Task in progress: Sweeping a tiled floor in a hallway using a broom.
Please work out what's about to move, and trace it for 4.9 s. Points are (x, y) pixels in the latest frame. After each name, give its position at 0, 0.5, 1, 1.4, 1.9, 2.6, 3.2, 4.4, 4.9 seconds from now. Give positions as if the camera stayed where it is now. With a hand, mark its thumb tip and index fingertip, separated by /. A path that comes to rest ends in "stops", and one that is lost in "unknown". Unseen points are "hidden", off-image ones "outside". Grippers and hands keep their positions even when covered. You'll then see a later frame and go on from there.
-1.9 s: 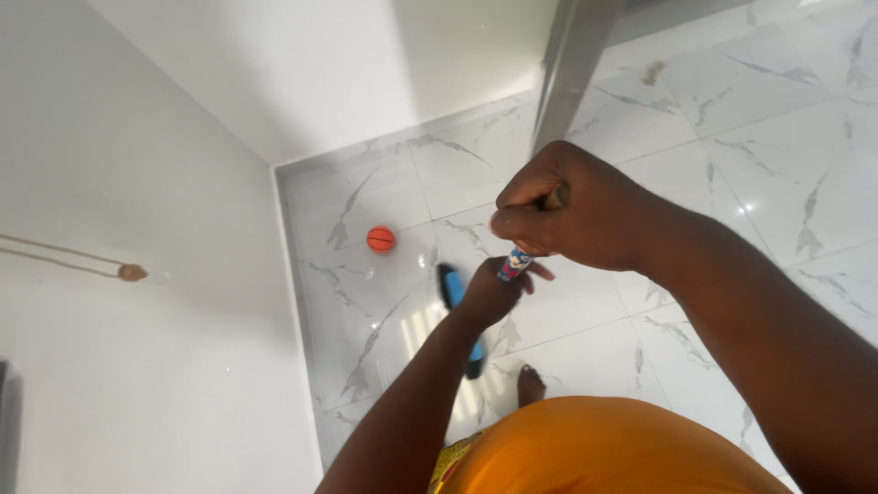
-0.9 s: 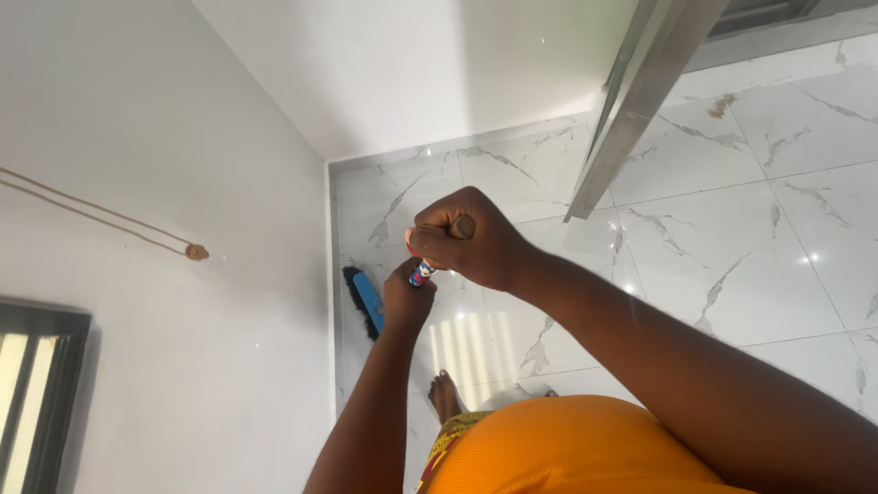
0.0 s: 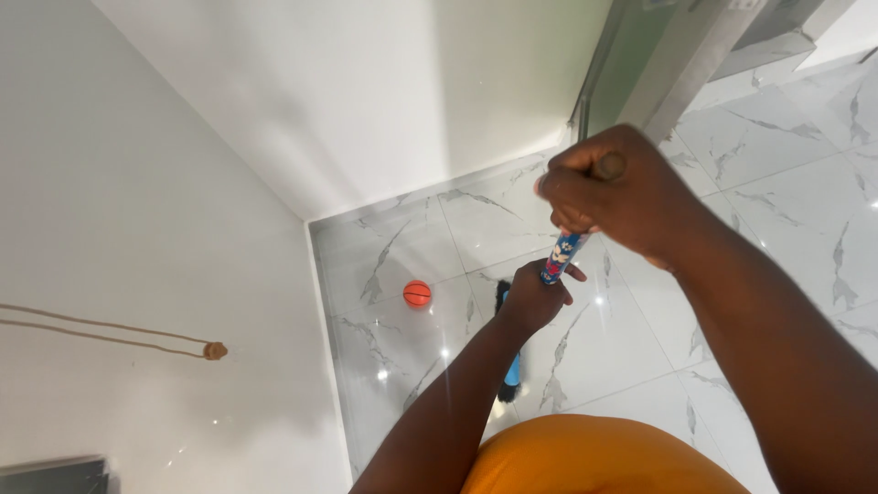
blue broom with floral handle: (554, 268) (471, 202) (456, 148) (465, 58) (425, 110) (446, 113) (347, 51) (374, 52) (303, 105)
small orange basketball: (417, 294) (417, 294) (406, 225) (428, 186) (454, 137) (458, 106) (400, 10) hidden hidden
left hand: (555, 289)/(580, 285) (488, 210)/(496, 199) (462, 174)/(470, 173) (468, 101)/(472, 106) (426, 146)/(427, 155) (451, 148)/(455, 134) (372, 101)/(376, 92) (410, 91)/(420, 90) (327, 142)/(337, 136)
right hand: (538, 191)/(573, 226) (459, 142)/(503, 168) (460, 53)/(505, 62) outside outside/(469, 10) (426, 26)/(463, 23) outside outside (263, 23)/(293, 26)

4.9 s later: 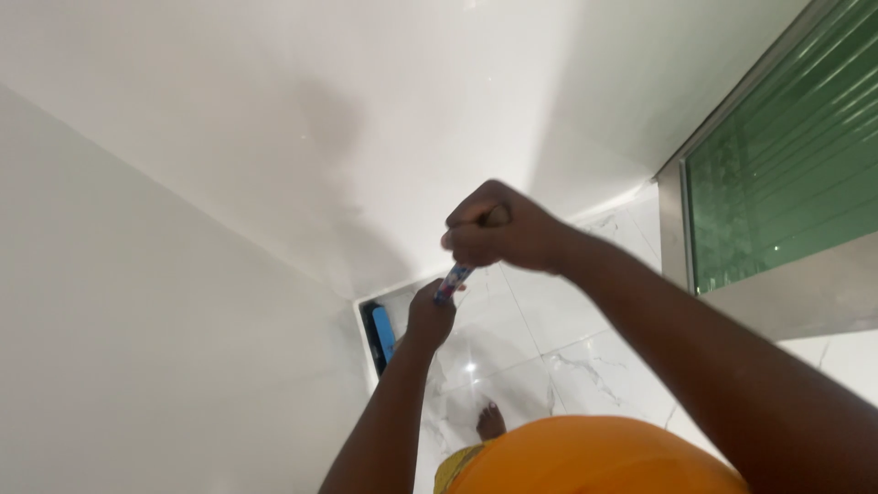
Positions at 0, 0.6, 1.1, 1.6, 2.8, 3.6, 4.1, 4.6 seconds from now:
blue broom with floral handle: (447, 290) (598, 266) (523, 290) (554, 286) (836, 203) (777, 256) (779, 370) outside
left hand: (444, 292)/(457, 282) (598, 278)/(621, 277) (505, 298)/(512, 290) (538, 289)/(552, 286) (780, 225)/(782, 216) (737, 293)/(734, 295) (723, 392)/(729, 395) outside
right hand: (441, 243)/(492, 249) (590, 204)/(634, 224) (561, 215)/(603, 242) (607, 234)/(665, 249) outside outside outside outside

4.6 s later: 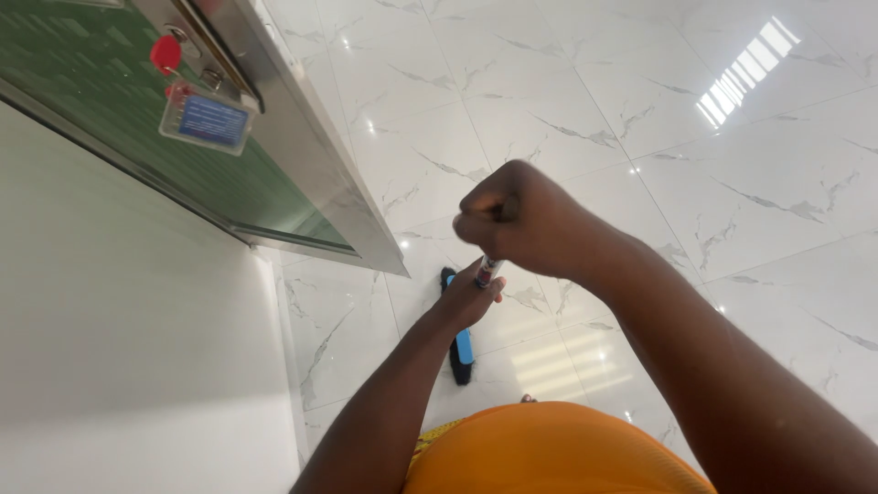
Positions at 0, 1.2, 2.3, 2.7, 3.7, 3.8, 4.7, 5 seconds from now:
blue broom with floral handle: (484, 276) (556, 263) (567, 211) (606, 170) (613, 238) (600, 234) outside (751, 297)
left hand: (502, 279)/(501, 269) (548, 267)/(532, 261) (562, 222)/(559, 224) (606, 194)/(589, 207) (591, 255)/(582, 249) (576, 247)/(566, 242) (852, 399)/(794, 402) (713, 304)/(698, 311)
right hand: (467, 227)/(524, 234) (618, 222)/(634, 265) (613, 151)/(623, 193) (695, 62)/(716, 109) (715, 204)/(711, 222) (687, 203)/(696, 243) outside outside

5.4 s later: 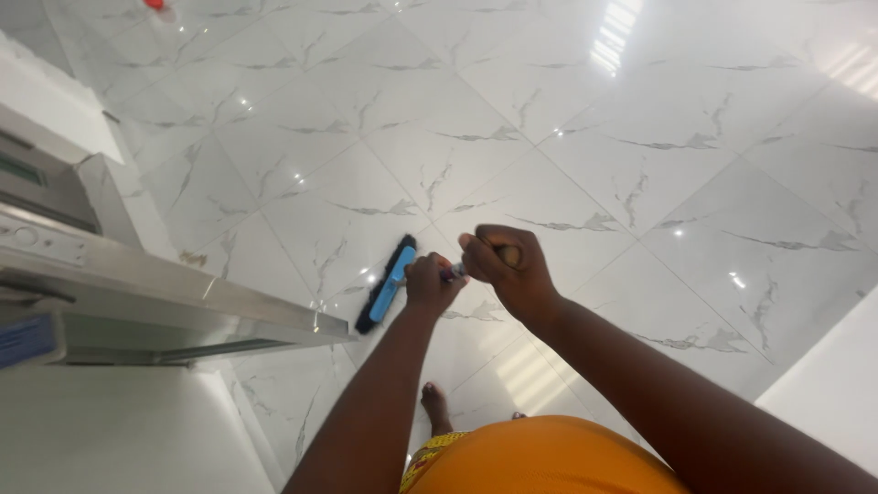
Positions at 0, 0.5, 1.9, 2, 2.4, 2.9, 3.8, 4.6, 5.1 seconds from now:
blue broom with floral handle: (449, 273) (412, 252) (435, 104) (463, 107) (444, 89) (386, 84) outside outside outside
left hand: (468, 282)/(447, 270) (454, 256)/(440, 279) (464, 129)/(459, 145) (494, 131)/(487, 152) (459, 117)/(463, 117) (394, 104)/(394, 119) (513, 28)/(509, 43) outside/(452, 3) outside
right hand: (466, 239)/(499, 267) (359, 175)/(392, 199) outside/(439, 2) (436, 2)/(466, 18) outside/(479, 11) (398, 7)/(404, 26) outside outside outside

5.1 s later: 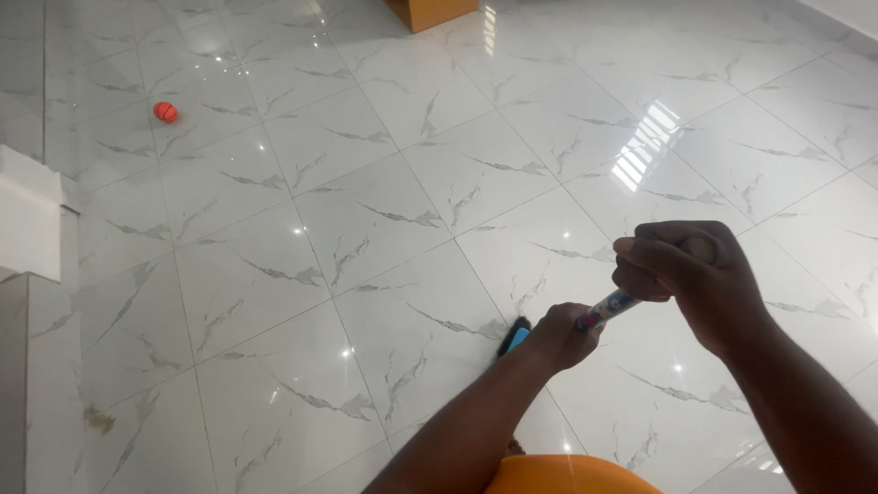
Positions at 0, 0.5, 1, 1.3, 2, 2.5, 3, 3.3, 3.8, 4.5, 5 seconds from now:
blue broom with floral handle: (590, 320) (449, 306) (386, 251) (439, 181) (347, 208) (311, 183) (406, 101) (383, 100) (291, 145) (245, 82) (255, 83)
left hand: (596, 326)/(590, 336) (449, 309)/(449, 310) (393, 248)/(394, 261) (464, 195)/(463, 203) (369, 224)/(370, 231) (327, 193)/(329, 204) (430, 123)/(432, 143) (400, 129)/(400, 133) (305, 175)/(306, 178) (276, 113)/(276, 118) (292, 109)/(297, 119)
right hand: (629, 242)/(673, 272) (473, 258)/(513, 269) (406, 183)/(431, 203) (428, 74)/(438, 94) (334, 121)/(358, 136) (296, 102)/(330, 113) (369, 23)/(400, 23) (357, 12)/(390, 13) (259, 64)/(292, 61) outside (190, 1)/(220, 0)

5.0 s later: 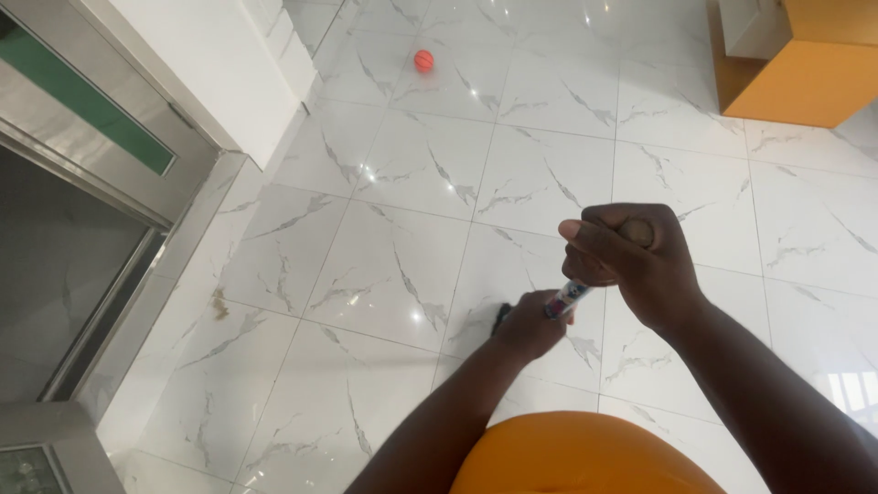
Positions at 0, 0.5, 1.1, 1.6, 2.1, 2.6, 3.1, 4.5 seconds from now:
blue broom with floral handle: (557, 306) (433, 292) (566, 198) (547, 173) (503, 167) (605, 121) (542, 124) (517, 19)
left hand: (566, 307)/(563, 318) (438, 293)/(438, 293) (580, 212)/(578, 226) (535, 198)/(538, 201) (483, 192)/(482, 195) (595, 148)/(599, 154) (539, 154)/(536, 150) (512, 66)/(515, 68)
right hand: (571, 228)/(619, 263) (466, 248)/(497, 272) (570, 112)/(610, 127) (578, 82)/(617, 97) (532, 84)/(566, 92) (615, 32)/(656, 39) (582, 26)/(613, 41) outside

